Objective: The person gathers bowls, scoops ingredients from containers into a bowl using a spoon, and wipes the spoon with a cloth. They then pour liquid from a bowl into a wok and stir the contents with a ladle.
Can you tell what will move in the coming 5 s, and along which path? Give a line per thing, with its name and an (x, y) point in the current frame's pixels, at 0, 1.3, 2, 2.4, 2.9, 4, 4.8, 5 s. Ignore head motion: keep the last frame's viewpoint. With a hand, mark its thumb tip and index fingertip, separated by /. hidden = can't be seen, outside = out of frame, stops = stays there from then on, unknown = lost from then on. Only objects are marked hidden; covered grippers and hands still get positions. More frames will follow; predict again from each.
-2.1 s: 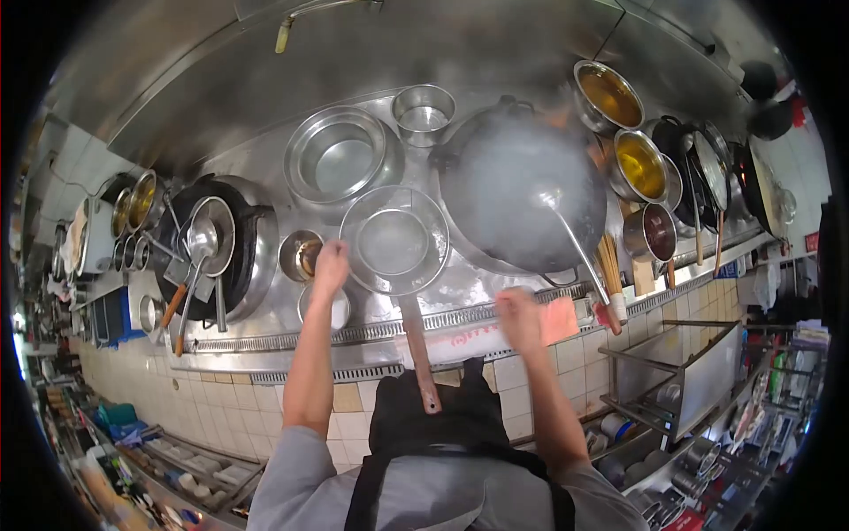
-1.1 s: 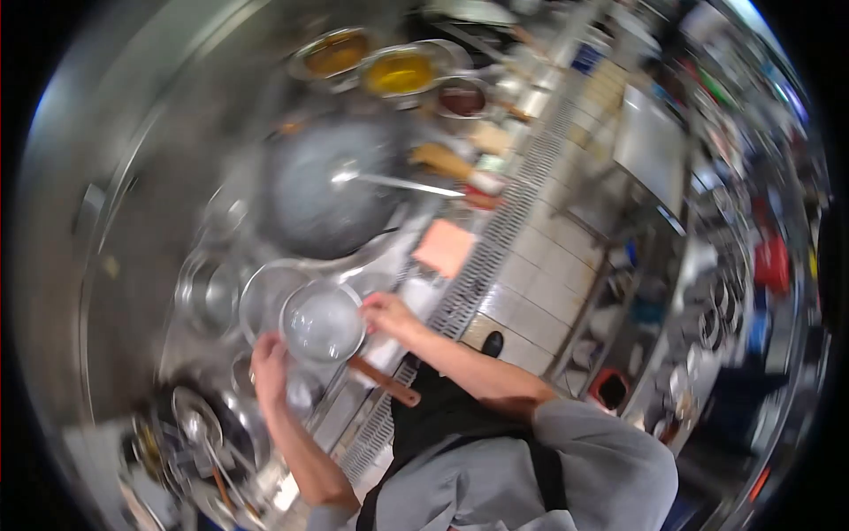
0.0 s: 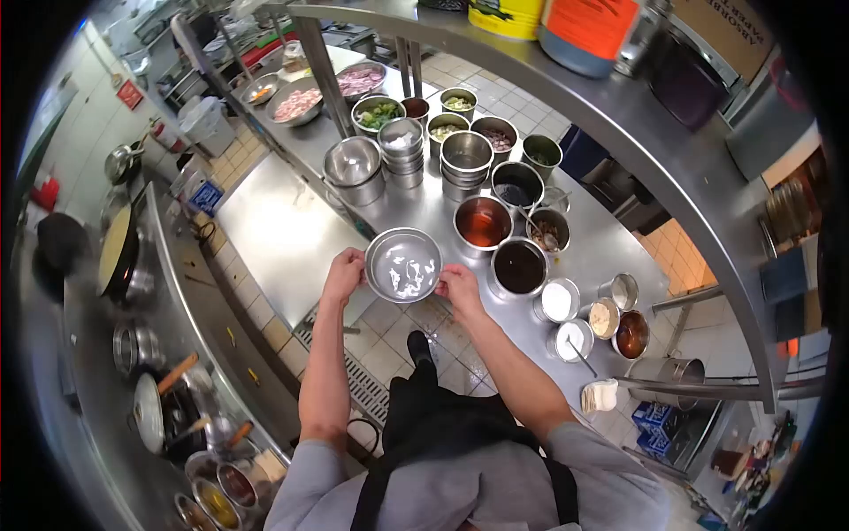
steel ladle with wooden grip: outside outside outside outside outside (452, 265) (448, 246) (441, 251)
wide steel bowl: (403, 265) (418, 214) stops
left hand: (362, 262)/(366, 260) (392, 508)/(391, 505) outside outside outside (391, 495)/(389, 492) (375, 484)/(376, 483) (366, 476)/(358, 477)
right hand: (440, 273)/(440, 269) (323, 485)/(320, 486) outside outside outside (480, 282)/(467, 294) (467, 271)/(459, 276) (460, 279)/(457, 287)

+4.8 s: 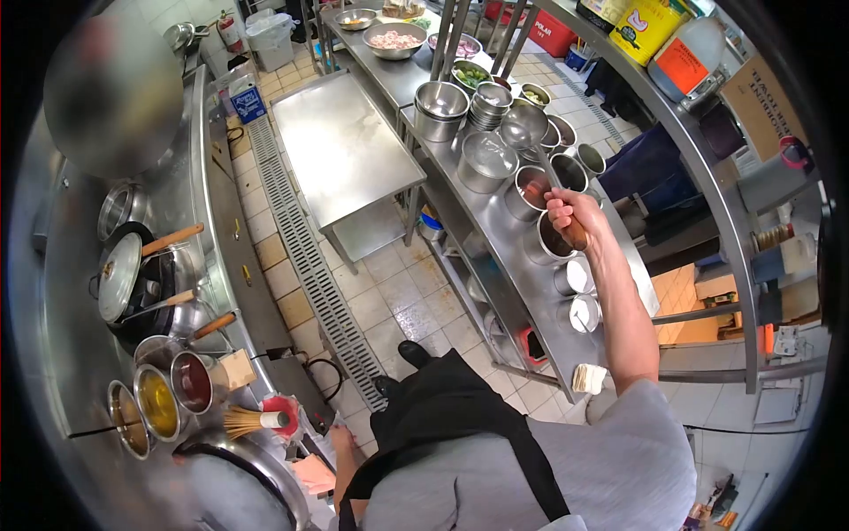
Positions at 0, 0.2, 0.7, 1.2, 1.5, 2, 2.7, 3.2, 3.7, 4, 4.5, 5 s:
steel ladle with wooden grip: (547, 166) (546, 163) (426, 242) (214, 482) (248, 513) outside outside outside outside outside outside outside
left hand: (342, 423)/(341, 423) (335, 410)/(324, 411) (330, 411)/(324, 414) (335, 417)/(316, 421) (334, 416)/(320, 417) (331, 414)/(325, 413) outside outside outside outside (446, 499)/(446, 497) (439, 505)/(439, 501)
right hand: (555, 190)/(547, 192) (553, 190)/(548, 196) (459, 273)/(450, 267) (280, 482)/(273, 470) (284, 498)/(276, 489) (279, 509)/(281, 506) outside outside outside outside outside (282, 524)/(271, 517)

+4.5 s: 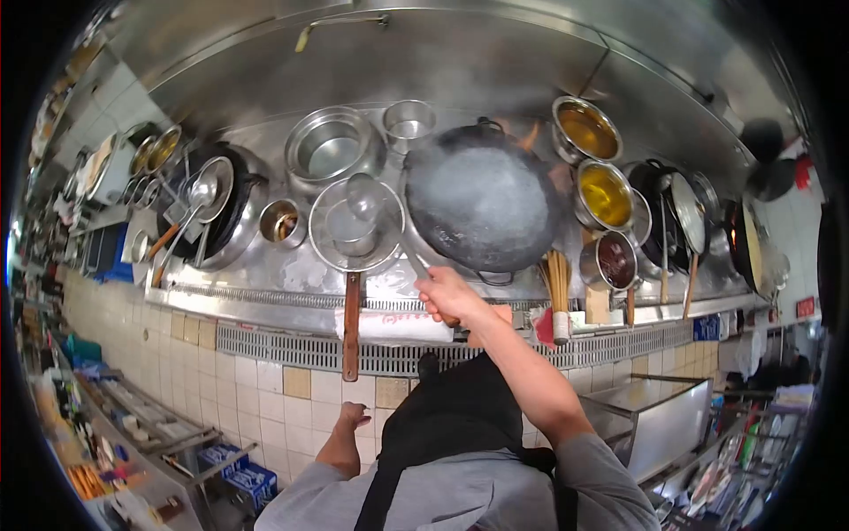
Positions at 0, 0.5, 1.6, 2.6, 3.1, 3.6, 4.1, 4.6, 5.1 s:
steel ladle with wooden grip: (405, 248) (511, 238) (410, 242) (516, 252) (438, 262) (353, 278) (347, 278) (433, 248) (425, 257)
left hand: (363, 405)/(367, 407) (358, 392)/(360, 392) (361, 442)/(356, 445) (347, 432)/(343, 430) (316, 449)/(316, 447) (299, 458)/(302, 455) (240, 407)/(243, 406) (274, 247)/(276, 245) (327, 211)/(332, 212)
right hand: (420, 283)/(422, 285) (508, 300)/(518, 291) (431, 267)/(431, 273) (531, 283)/(524, 285) (475, 293)/(453, 294) (377, 296)/(370, 300) (361, 322)/(366, 325) (421, 302)/(438, 285) (379, 237)/(380, 237)

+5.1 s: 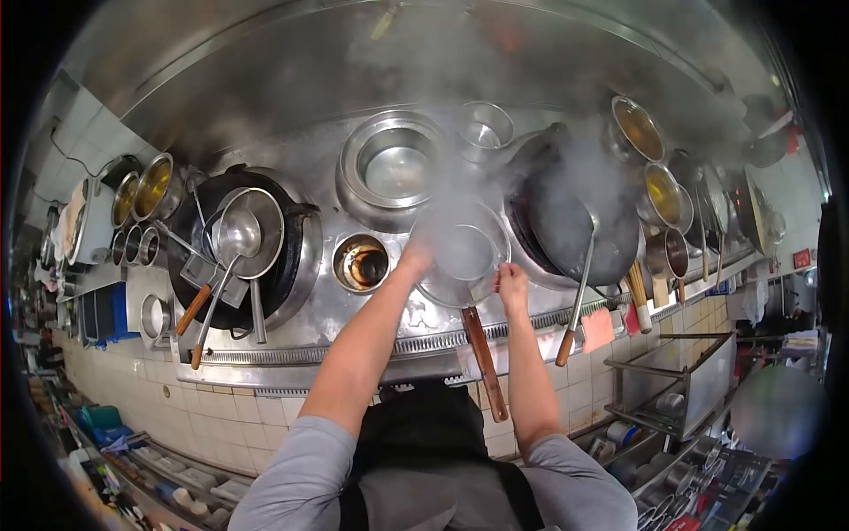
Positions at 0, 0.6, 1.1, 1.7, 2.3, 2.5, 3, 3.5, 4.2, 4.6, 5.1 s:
steel ladle with wooden grip: (584, 279) (584, 279) (584, 279) (584, 279) (584, 279) (584, 279) (584, 279) (584, 279) (585, 282) (591, 299) (510, 296)
small steel bowl: (464, 254) (447, 239) (198, 256) (114, 284) (139, 281) (142, 278) stops
left hand: (435, 246)/(439, 245) (407, 254)/(404, 245) (165, 280)/(165, 273) (100, 300)/(100, 295) (126, 293)/(126, 289) (128, 290)/(127, 287) (136, 291)/(135, 289) (170, 383)/(171, 383) (256, 428)/(259, 430) (274, 450)/(276, 448) (265, 439)/(267, 436)
right hand: (502, 267)/(499, 267) (476, 244)/(476, 244) (208, 244)/(210, 243) (113, 280)/(116, 279) (136, 279)/(139, 276) (140, 273)/(142, 272) (145, 271)/(151, 266) (377, 276)/(376, 264) (586, 298)/(583, 302) (594, 324)/(590, 329) (532, 341)/(514, 344)

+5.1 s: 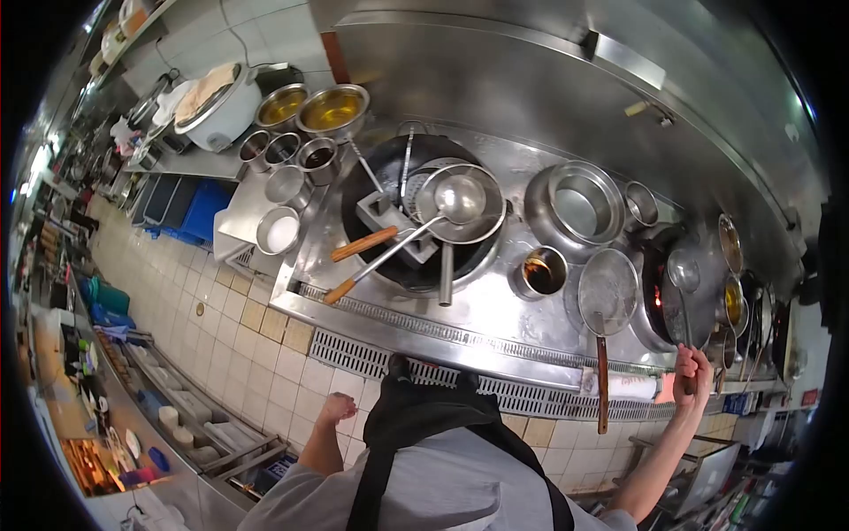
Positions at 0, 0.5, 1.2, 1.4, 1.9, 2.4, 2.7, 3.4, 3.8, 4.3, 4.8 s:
steel ladle with wooden grip: (686, 319) (464, 211) (217, 196) (212, 191) (210, 175) (211, 172) (223, 170) (563, 275) (733, 389) (738, 413) (753, 407)
left hand: (353, 402)/(355, 400) (318, 387)/(320, 387) (317, 434)/(319, 433) (319, 433)/(320, 431) (309, 425)/(314, 423) (311, 426)/(316, 424) (312, 427)/(318, 425) (341, 420)/(334, 424) (469, 402)/(467, 404) (634, 416)/(634, 407) (672, 428)/(668, 421)
right hand: (695, 346)/(686, 346) (555, 259)/(530, 262) (293, 194)/(294, 201) (282, 191)/(284, 195) (277, 179)/(278, 181) (276, 179)/(278, 182) (283, 183)/(284, 187) (524, 286)/(508, 287) (687, 383)/(685, 390) (700, 416)/(705, 410) (711, 423)/(717, 413)

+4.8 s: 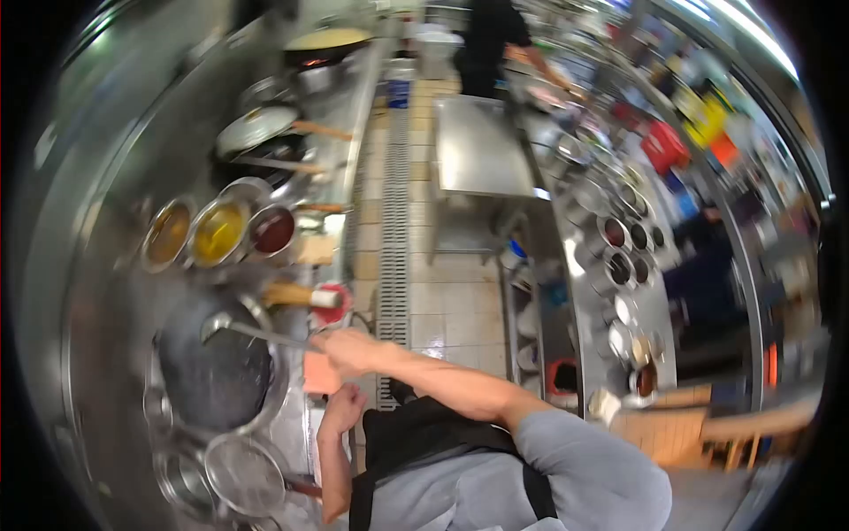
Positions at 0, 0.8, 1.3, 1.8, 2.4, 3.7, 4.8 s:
steel ladle with wooden grip: (272, 337) (173, 480) (169, 498) (172, 413) (320, 306) hidden (342, 321)
steel cup of white powder: (656, 346) (656, 346) (656, 346) (656, 346) (656, 346) (656, 346) (475, 304)
left hand: (362, 396)/(356, 392) (358, 495)/(355, 498) (361, 519)/(362, 521) (299, 485)/(296, 485) (364, 383)/(359, 380) (567, 277)/(563, 276) (436, 298)/(463, 288)
right hand: (338, 358)/(322, 344) (203, 463)/(207, 461) (187, 467)/(193, 474) (221, 380)/(227, 380) (361, 331)/(352, 310) (669, 362)/(668, 364) (511, 281)/(513, 278)

